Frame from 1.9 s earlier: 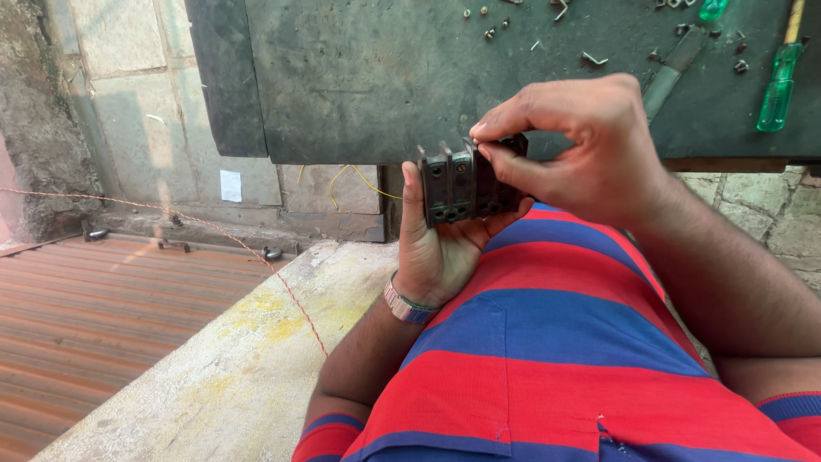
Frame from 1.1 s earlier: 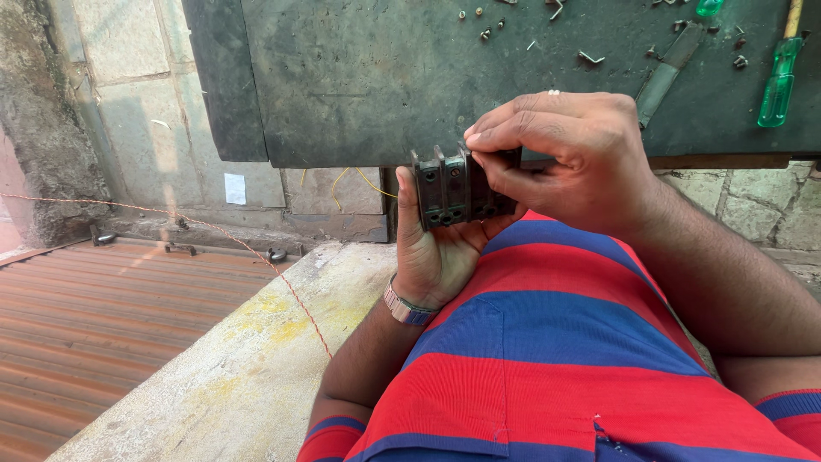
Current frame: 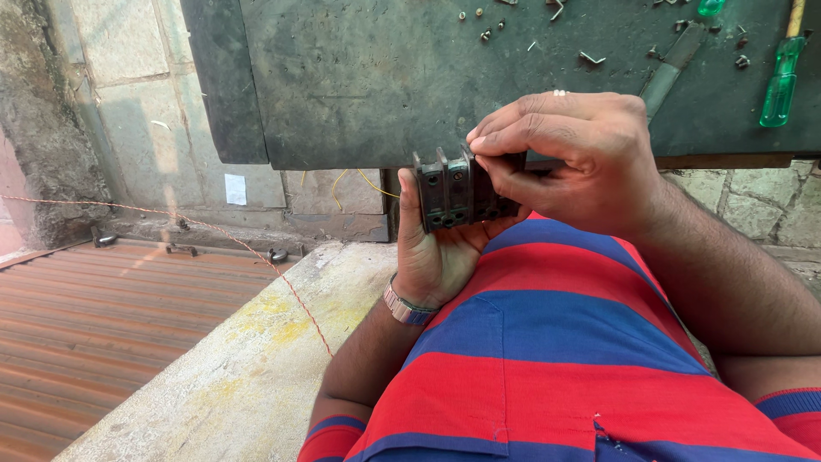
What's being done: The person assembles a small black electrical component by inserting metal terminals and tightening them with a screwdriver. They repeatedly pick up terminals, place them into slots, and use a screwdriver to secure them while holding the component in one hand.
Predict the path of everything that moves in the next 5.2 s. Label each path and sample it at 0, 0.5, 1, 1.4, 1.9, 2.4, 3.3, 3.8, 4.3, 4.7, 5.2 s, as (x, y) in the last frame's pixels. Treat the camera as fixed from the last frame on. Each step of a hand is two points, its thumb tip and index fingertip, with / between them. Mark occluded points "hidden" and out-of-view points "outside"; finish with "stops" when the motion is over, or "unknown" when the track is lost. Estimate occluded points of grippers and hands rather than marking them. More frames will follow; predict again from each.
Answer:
black plastic terminal block: (459, 191) (463, 191) (465, 185) (466, 183) (474, 182) (476, 166) (473, 129) (471, 133) (479, 135) (477, 133) (471, 120)
green screwdriver with worn yellow-sleeved shaft: (792, 38) (792, 38) (792, 38) (792, 38) (792, 38) (784, 30) (609, 189) (608, 183) (616, 189) (617, 184) (636, 176)
left hand: (393, 175)/(487, 155) (389, 178)/(477, 151) (400, 179)/(478, 152) (404, 175)/(482, 150) (411, 166)/(468, 142) (415, 151)/(477, 136) (404, 117)/(469, 98) (404, 122)/(467, 101) (424, 127)/(473, 110) (437, 128)/(467, 109) (443, 118)/(469, 108)
right hand: (484, 157)/(487, 148) (507, 159)/(507, 144) (499, 181)/(494, 161) (499, 174)/(499, 159) (513, 168)/(539, 137) (745, 91)/(788, 58) (652, 224)/(651, 201) (652, 220)/(645, 201) (651, 224)/(648, 209) (654, 225)/(649, 189) (631, 220)/(654, 167)

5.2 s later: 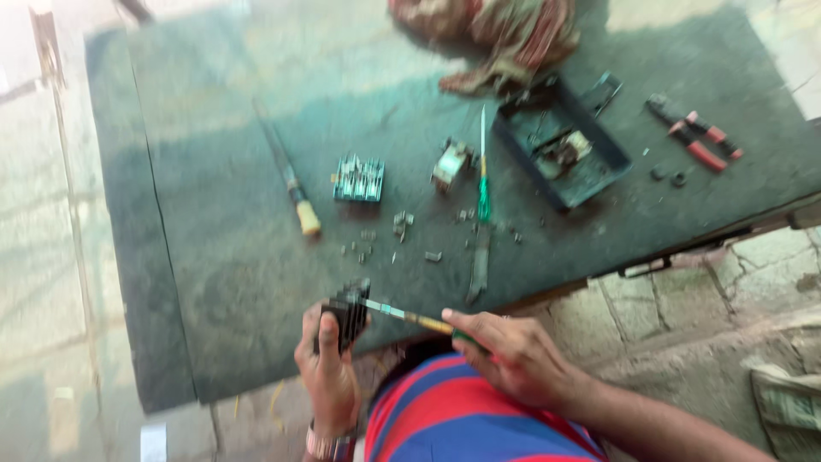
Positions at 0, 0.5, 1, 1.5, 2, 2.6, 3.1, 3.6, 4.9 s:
black plastic terminal block: (345, 316) (348, 309) (356, 315) (355, 314) (355, 309) (357, 318) (354, 313) (353, 308) (325, 306)
green screwdriver with worn yellow-sleeved shaft: (434, 325) (436, 326) (443, 327) (446, 325) (443, 326) (440, 334) (433, 328) (435, 322) (434, 303)
left hand: (323, 320)/(344, 308) (324, 311)/(346, 300) (337, 312)/(357, 300) (340, 317)/(355, 299) (349, 317)/(363, 299) (338, 319)/(361, 310) (340, 320)/(355, 299) (337, 317)/(357, 298) (313, 315)/(336, 287)
right hand: (458, 350)/(450, 316) (461, 353)/(459, 314) (471, 348)/(462, 310) (471, 329)/(460, 318) (474, 340)/(460, 328) (464, 341)/(449, 333) (462, 347)/(453, 316) (473, 354)/(454, 326) (466, 317)/(448, 291)

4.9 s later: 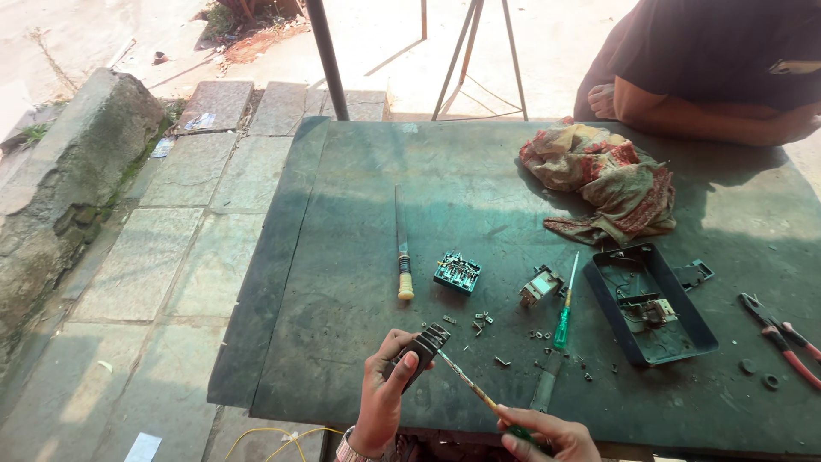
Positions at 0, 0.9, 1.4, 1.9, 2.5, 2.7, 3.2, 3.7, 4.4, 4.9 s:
black plastic terminal block: (419, 352) (413, 329) (419, 319) (394, 332) (394, 348) (383, 368) (380, 370) (380, 370) (383, 372) (418, 376)
green screwdriver with worn yellow-sleeved shaft: (491, 406) (553, 383) (605, 375) stops
small flat metal terminal: (449, 320) (449, 320) (449, 320) (449, 320) (449, 320) (449, 320) (449, 320) (452, 331) (438, 350) (448, 374)
left hand: (413, 353)/(431, 342) (383, 323)/(414, 309) (369, 310)/(423, 295) (347, 322)/(399, 306) (415, 370)/(389, 335) (405, 382)/(386, 351) (397, 384)/(378, 355) (397, 386)/(378, 355) (399, 392)/(379, 360) (437, 413)/(424, 379)
right hand: (513, 438)/(503, 403) (553, 419)/(552, 390) (610, 405)/(612, 397) (571, 387)/(572, 380) (549, 390)/(548, 381) (543, 391)/(541, 382) (497, 351)/(495, 343) (461, 339)/(459, 331) (442, 350)/(437, 351) (454, 370)/(455, 375)

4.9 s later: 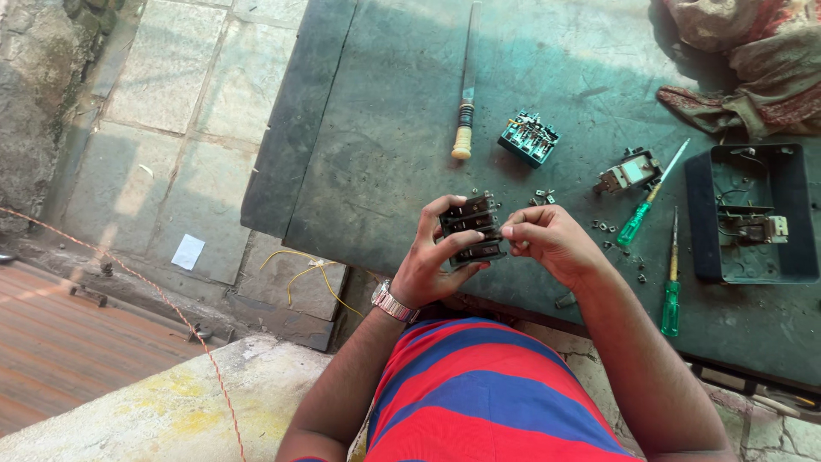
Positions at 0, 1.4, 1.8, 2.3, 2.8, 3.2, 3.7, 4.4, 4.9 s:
black plastic terminal block: (471, 230) (486, 234) (493, 241) (500, 249) (508, 265) (515, 282) (521, 300) (535, 310) (531, 305)
small flat metal terminal: (499, 232) (528, 215) hidden hidden hidden hidden hidden hidden hidden
left hand: (484, 269)/(478, 234) (443, 223)/(484, 211) (448, 224)/(497, 223) (463, 234)/(498, 229) (479, 255)/(505, 237) (503, 285)/(522, 267) (515, 307)/(528, 291) (533, 315)/(540, 303) (531, 316)/(533, 300)
right hand: (509, 229)/(508, 235) (526, 229)/(522, 201) (512, 225)/(499, 211) (513, 232)/(509, 224) (525, 251)/(520, 244) (552, 299)/(542, 274) (558, 324)/(555, 313) (580, 340)/(576, 318) (555, 333)/(553, 308)

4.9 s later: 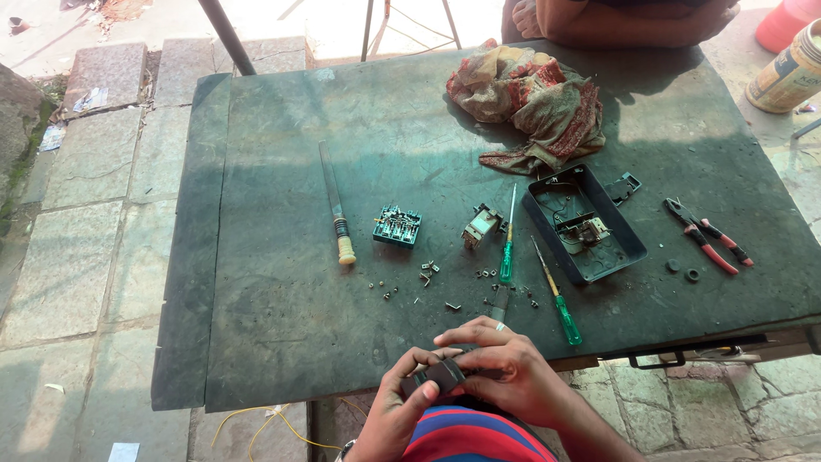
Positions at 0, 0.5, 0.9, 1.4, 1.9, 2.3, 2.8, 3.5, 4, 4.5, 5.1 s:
black plastic terminal block: (436, 377) (431, 378) (436, 374) (388, 330) (389, 333) (384, 324) (381, 325) (376, 321) (377, 330) (373, 330) (370, 330)
green screwdriver with worn yellow-sleeved shaft: (554, 287) (554, 287) (554, 287) (552, 292) (568, 306) (452, 370) (458, 360) (468, 353) (464, 371) stops
left hand: (436, 387)/(441, 371) (441, 396)/(437, 372) (446, 392)/(445, 361) (345, 326)/(376, 308) (345, 329)/(379, 309) (340, 329)/(370, 306) (346, 329)/(368, 316) (373, 329)/(379, 314) (381, 331)/(382, 318) stops
right hand: (460, 394)/(449, 372) (455, 391)/(448, 366) (463, 377)/(453, 358) (557, 313)/(565, 304) (579, 330)/(576, 301) (474, 402)/(465, 367) (483, 392)/(472, 363) (498, 382)/(486, 359) (473, 396)/(469, 362) (479, 380)/(473, 357) (475, 381)/(475, 357)

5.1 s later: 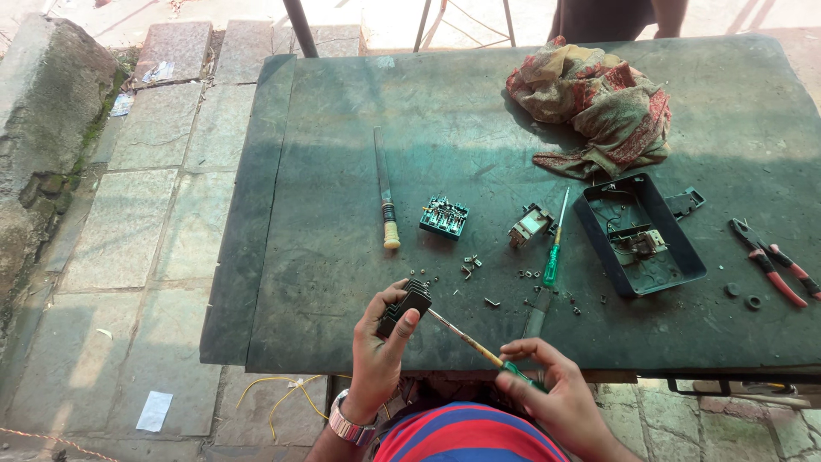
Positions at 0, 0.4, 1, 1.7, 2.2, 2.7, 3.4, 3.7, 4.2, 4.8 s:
black plastic terminal block: (405, 308) (408, 307) (413, 306) (426, 304) (426, 303) (423, 301) (425, 304) (417, 302) (420, 294) (411, 300)
green screwdriver with worn yellow-sleeved shaft: (490, 355) (490, 353) (495, 356) (495, 345) (496, 349) (488, 346) (495, 346) (490, 352) (495, 344) (501, 339)
left hand: (415, 313)/(414, 300) (417, 309)/(417, 297) (422, 307)/(421, 296) (399, 292)/(417, 290) (394, 291)/(417, 288) (401, 293)/(418, 288) (416, 298)/(426, 294) (422, 302)/(424, 289) (427, 293)/(428, 278) (419, 298)/(418, 285)
right hand: (505, 372)/(506, 349) (510, 366)/(506, 348) (517, 371)/(513, 344) (516, 373)/(515, 350) (513, 373)/(513, 344) (506, 384)/(501, 352) (517, 385)/(511, 354) (511, 381)/(506, 339) (508, 372)/(512, 346) (522, 351)/(519, 333)

